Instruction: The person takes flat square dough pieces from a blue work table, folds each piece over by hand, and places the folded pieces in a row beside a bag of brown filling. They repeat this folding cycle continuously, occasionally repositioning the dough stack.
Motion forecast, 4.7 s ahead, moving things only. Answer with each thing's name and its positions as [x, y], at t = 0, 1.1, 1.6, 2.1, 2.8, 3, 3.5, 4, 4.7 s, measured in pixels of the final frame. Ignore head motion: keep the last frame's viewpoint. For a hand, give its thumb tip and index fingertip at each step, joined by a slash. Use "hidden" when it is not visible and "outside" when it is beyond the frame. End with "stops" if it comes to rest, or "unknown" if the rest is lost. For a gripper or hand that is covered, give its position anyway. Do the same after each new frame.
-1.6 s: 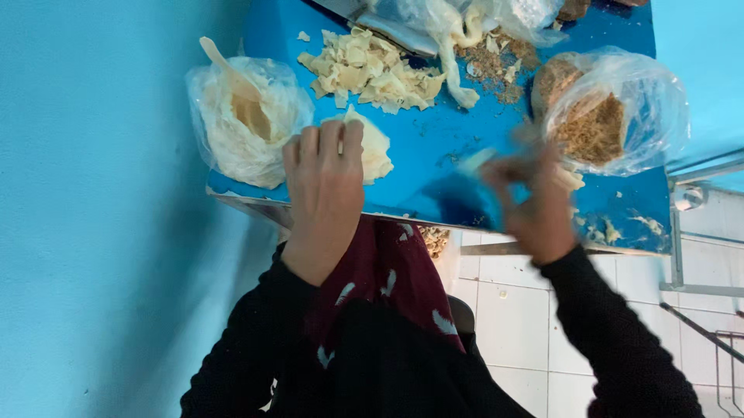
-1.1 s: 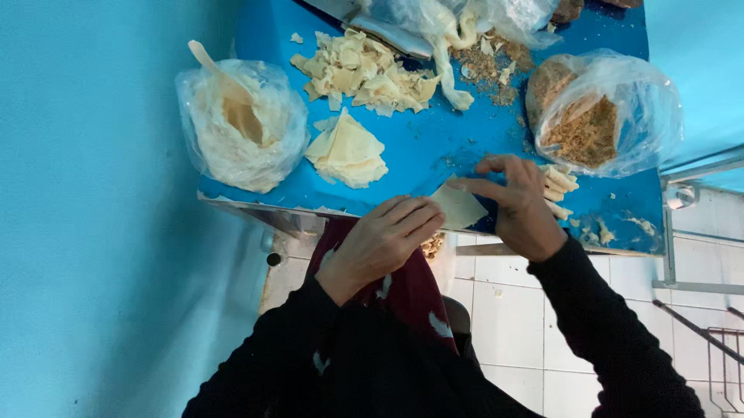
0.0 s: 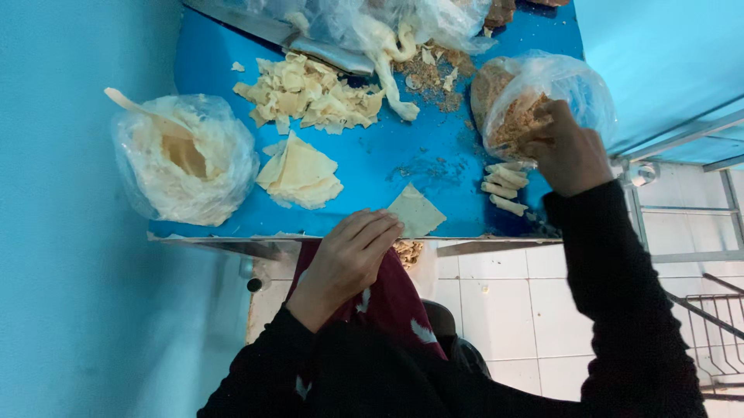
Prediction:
thin pale dough wrapper: [414, 212] [405, 218] [399, 214] [411, 215] [405, 205] [407, 201] [410, 199] [410, 199] [401, 204]
left hand: [386, 241]/[398, 226] [385, 233]/[372, 220] [383, 223]/[373, 221] [395, 233]/[391, 217] [396, 229]/[400, 217] [397, 220]/[402, 213] [402, 220]/[400, 210] [397, 216]/[402, 198] [410, 220]/[390, 175]
right hand: [529, 141]/[541, 109] [454, 180]/[466, 141] [430, 221]/[414, 192] [442, 221]/[443, 176] [422, 239]/[418, 190] [418, 216]/[405, 166] [422, 215]/[419, 183] [422, 216]/[418, 173] [437, 233]/[411, 187]

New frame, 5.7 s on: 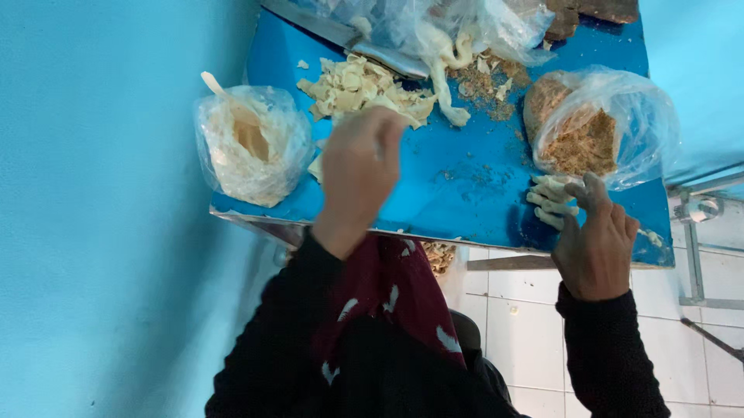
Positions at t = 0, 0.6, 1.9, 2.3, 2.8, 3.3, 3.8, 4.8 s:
left hand: [398, 124]/[396, 127] [456, 244]/[455, 225] [453, 250]/[462, 235] [449, 240]/[455, 228] [447, 241]/[454, 230] [457, 242]/[464, 219] [455, 243]/[468, 225] [460, 244]/[469, 232]
right hand: [571, 218]/[588, 178] [584, 227]/[598, 189] [551, 249]/[523, 227] [496, 217]/[461, 201] [500, 211]/[476, 188] [500, 213]/[468, 194] [486, 208]/[457, 189] [571, 168]/[568, 153]

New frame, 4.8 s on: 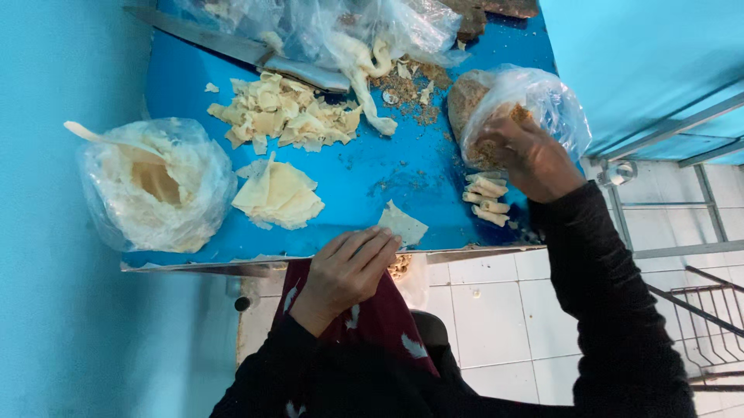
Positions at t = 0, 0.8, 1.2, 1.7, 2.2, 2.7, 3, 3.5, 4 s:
left hand: [390, 252]/[396, 237] [385, 248]/[396, 236] [386, 253]/[394, 240] [387, 254]/[391, 242] [382, 240]/[369, 236] [379, 236]/[370, 234] [382, 236]/[375, 236] [379, 255]/[391, 234] [386, 258]/[396, 234]
right hand: [494, 151]/[488, 135] [518, 156]/[522, 127] [507, 158]/[513, 131] [519, 150]/[521, 123] [425, 216]/[433, 182] [414, 232]/[409, 212] [434, 226]/[435, 193] [435, 231]/[431, 189] [430, 231]/[425, 191]

